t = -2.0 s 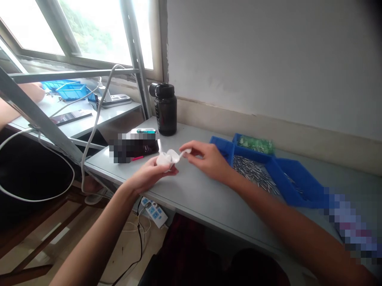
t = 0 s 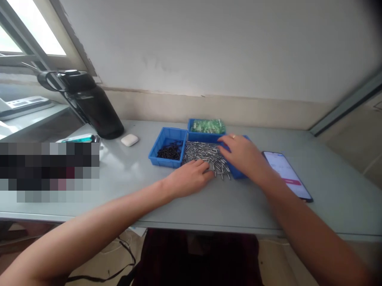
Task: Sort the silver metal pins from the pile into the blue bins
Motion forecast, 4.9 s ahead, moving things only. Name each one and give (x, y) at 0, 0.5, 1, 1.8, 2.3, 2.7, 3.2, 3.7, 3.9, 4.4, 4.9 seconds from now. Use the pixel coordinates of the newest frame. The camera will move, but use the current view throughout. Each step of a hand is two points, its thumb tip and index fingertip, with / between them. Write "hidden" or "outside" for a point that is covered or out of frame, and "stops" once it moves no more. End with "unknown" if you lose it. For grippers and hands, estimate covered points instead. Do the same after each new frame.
silver metal pin: hidden hidden (210, 144) (208, 150) (205, 149) (202, 150) (204, 147) (205, 152) (205, 153) hidden hidden
left hand: (207, 178)/(207, 178) (207, 178)/(208, 179) (207, 156)/(204, 151) (206, 153)/(209, 153) (204, 153)/(205, 149) (205, 154)/(202, 150) (201, 148)/(205, 147) (204, 156)/(205, 144) (204, 155)/(205, 145) (82, 179)/(70, 155) (89, 173)/(78, 161)
right hand: (222, 147)/(219, 145) (214, 159)/(213, 163) (217, 144)/(217, 145) (205, 156)/(207, 160) (211, 151)/(207, 143) (212, 151)/(208, 150) (208, 156)/(205, 156) (210, 155)/(205, 153) (210, 156)/(206, 156) (216, 150)/(212, 152) (217, 149)/(215, 150)

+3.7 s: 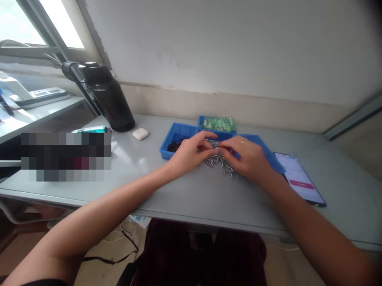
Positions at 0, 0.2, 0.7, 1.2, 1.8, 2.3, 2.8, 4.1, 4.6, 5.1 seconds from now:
silver metal pin: (217, 148) (218, 148) hidden hidden hidden hidden (223, 144) (221, 136) (229, 142) (224, 140)
left hand: (216, 152)/(218, 140) (217, 150)/(218, 141) (97, 166)/(88, 143) (105, 160)/(94, 149) (103, 161)/(97, 149) (213, 153)/(216, 149) (225, 143)/(227, 139) (225, 139)/(228, 139) (228, 146)/(229, 149) (226, 144)/(227, 142)
right hand: (222, 151)/(217, 149) (223, 152)/(218, 151) (230, 145)/(224, 148) (231, 145)/(227, 146) (231, 145)/(227, 146) (245, 130)/(240, 130) (225, 145)/(223, 144) (230, 144)/(227, 143) (231, 143)/(223, 136) (233, 143)/(226, 141)

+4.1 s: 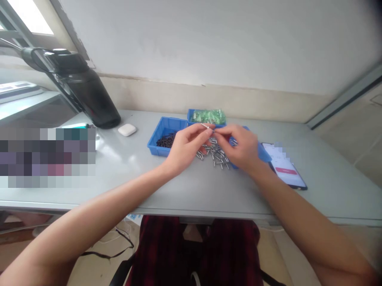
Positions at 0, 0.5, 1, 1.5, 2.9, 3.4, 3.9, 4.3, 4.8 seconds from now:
silver metal pin: (208, 128) (217, 134) (211, 133) (212, 135) (213, 140) (211, 147) (214, 135) (193, 99) (232, 124)
left hand: (212, 131)/(216, 131) (216, 138)/(217, 141) (214, 136)/(215, 134) (210, 137)/(214, 137) (211, 143)/(218, 138) (211, 146)/(220, 140) (215, 135)/(215, 134) (203, 100)/(199, 108) (235, 125)/(230, 135)
right hand: (217, 135)/(215, 136) (219, 135)/(211, 129) (220, 134)/(214, 134) (212, 142)/(214, 148) (213, 141)/(210, 147) (211, 148)/(213, 154) (217, 138)/(213, 139) (216, 140)/(208, 133) (244, 130)/(245, 123)

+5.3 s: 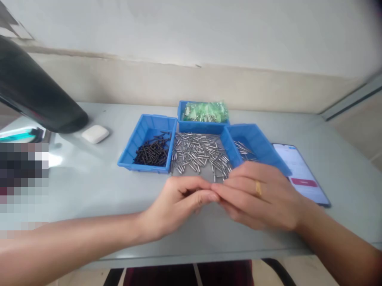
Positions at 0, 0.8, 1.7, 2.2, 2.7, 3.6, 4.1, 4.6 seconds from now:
silver metal pin: (214, 191) (211, 181) (213, 178) (209, 172) (210, 171) (217, 179) (236, 132) hidden
left hand: (218, 193)/(216, 203) (212, 181)/(205, 187) (209, 178)/(207, 181) (212, 176)/(207, 172) (211, 175)/(207, 165) (213, 178)/(209, 190) (213, 175)/(218, 183) (222, 198)/(218, 210)
right hand: (222, 199)/(213, 196) (216, 183)/(224, 194) (223, 177)/(216, 178) (217, 178)/(213, 176) (223, 176)/(211, 177) (220, 183)/(207, 178) (249, 140)/(244, 141) (247, 140)/(243, 141)

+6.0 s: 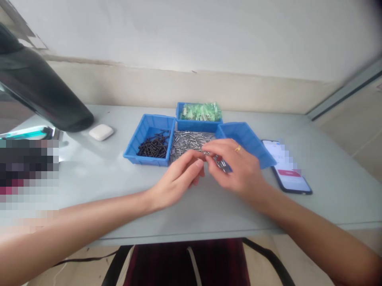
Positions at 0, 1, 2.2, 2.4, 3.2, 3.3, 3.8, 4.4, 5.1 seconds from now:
silver metal pin: (204, 153) (202, 166) (203, 155) (204, 160) (193, 160) (193, 160) (198, 159) (200, 154) (204, 164)
left hand: (204, 162)/(205, 170) (204, 174)/(199, 186) (201, 154)/(202, 165) (203, 157)/(203, 165) (205, 159)/(196, 169) (204, 159)/(196, 168) (203, 157)/(196, 170) (199, 155)/(206, 153) (205, 162)/(201, 166)
right hand: (214, 159)/(200, 151) (213, 165)/(191, 159) (210, 159)/(216, 167) (202, 172)/(211, 174) (214, 163)/(200, 156) (212, 163)/(200, 158) (211, 161)/(205, 162) (212, 161)/(212, 166) (207, 170)/(212, 172)

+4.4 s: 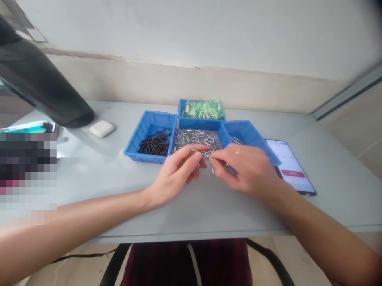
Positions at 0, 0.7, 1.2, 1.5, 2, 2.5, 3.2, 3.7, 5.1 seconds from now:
silver metal pin: (202, 153) (207, 164) (208, 162) (205, 159) (203, 153) (208, 161) stops
left hand: (201, 155)/(208, 152) (207, 162)/(203, 166) (211, 165)/(204, 169) (209, 165)/(205, 162) (203, 157)/(206, 159) (210, 163)/(206, 163) (210, 163)/(202, 168) (203, 155)/(207, 163) (209, 160)/(201, 171)
right hand: (215, 161)/(214, 166) (210, 170)/(214, 172) (218, 163)/(201, 158) (221, 157)/(210, 154) (217, 161)/(212, 162) (212, 168)/(216, 170) (217, 163)/(209, 162) (216, 160)/(214, 162) (210, 164)/(211, 161)

